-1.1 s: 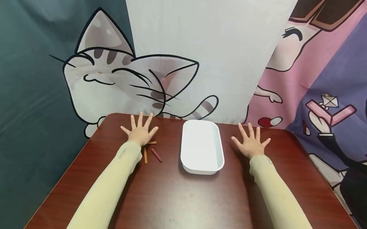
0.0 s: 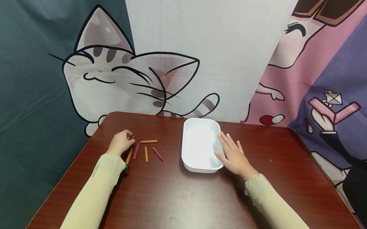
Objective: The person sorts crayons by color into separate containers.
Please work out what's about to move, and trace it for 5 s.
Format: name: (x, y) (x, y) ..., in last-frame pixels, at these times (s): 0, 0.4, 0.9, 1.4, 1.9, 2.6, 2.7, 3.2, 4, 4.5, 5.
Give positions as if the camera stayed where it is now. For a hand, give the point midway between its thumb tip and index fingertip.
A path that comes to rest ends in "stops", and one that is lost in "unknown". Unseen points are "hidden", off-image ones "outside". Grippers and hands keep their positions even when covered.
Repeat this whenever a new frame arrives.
dark red crayon: (132, 137) (132, 139) (132, 138) (144, 129) (179, 132) (199, 141) (201, 141) (214, 149) stops
left hand: (131, 138) (130, 141) (129, 140) (142, 131) (179, 131) (200, 140) (202, 141) (205, 142) (162, 135) (135, 140) (128, 151)

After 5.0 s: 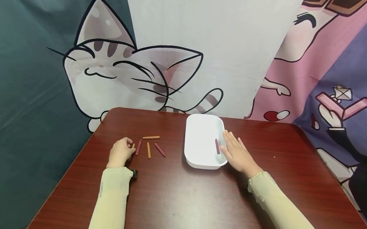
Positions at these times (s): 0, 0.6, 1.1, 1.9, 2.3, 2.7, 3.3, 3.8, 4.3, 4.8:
orange crayon: (132, 148) (132, 147) (137, 142) (168, 146) (189, 142) (207, 140) (215, 147) stops
left hand: (131, 148) (129, 149) (136, 141) (169, 140) (191, 137) (208, 135) (208, 136) (190, 130) (164, 130) (144, 133)

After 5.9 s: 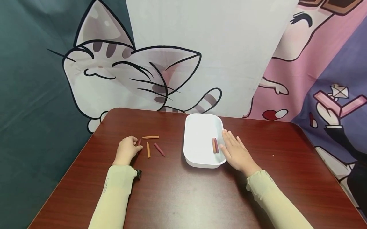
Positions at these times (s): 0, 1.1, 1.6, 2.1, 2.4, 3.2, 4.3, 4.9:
dark red crayon: (139, 145) (148, 140) (162, 141) (183, 137) (194, 134) (207, 141) (210, 146) (210, 146)
left hand: (137, 145) (147, 137) (163, 138) (184, 135) (195, 131) (207, 140) (189, 133) (157, 132)

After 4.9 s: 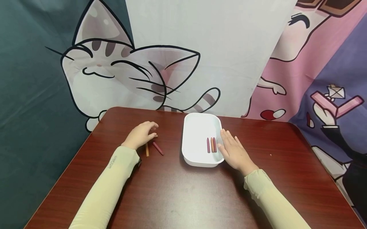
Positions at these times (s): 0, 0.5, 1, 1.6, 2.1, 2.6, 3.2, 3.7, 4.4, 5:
orange crayon: (151, 136) (152, 136) (152, 135) (152, 130) (158, 126) (173, 127) (193, 132) (201, 135) (201, 144) (205, 146)
left hand: (156, 131) (152, 136) (152, 137) (153, 129) (158, 123) (173, 123) (193, 129) (203, 132) (200, 140) (203, 138)

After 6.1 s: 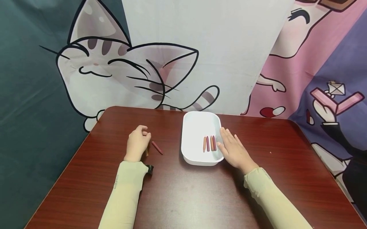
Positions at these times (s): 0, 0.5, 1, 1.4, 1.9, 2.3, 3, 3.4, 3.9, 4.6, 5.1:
orange crayon: (147, 151) (146, 148) (146, 147) (146, 146) (151, 144) (158, 139) (179, 135) (192, 133) (198, 134) (199, 144) (201, 145)
left hand: (147, 131) (144, 144) (146, 148) (144, 146) (151, 138) (158, 134) (179, 131) (192, 128) (199, 130) (199, 136) (196, 132)

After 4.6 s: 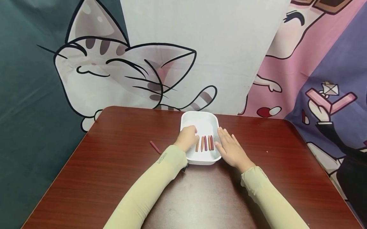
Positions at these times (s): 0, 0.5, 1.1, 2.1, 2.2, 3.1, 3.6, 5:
dark red crayon: (155, 147) (155, 147) hidden (155, 149) (155, 150) (153, 144) (159, 141) (179, 141)
left hand: (196, 135) (194, 131) (164, 130) (153, 142) (153, 142) (154, 139) (161, 136) (181, 135)

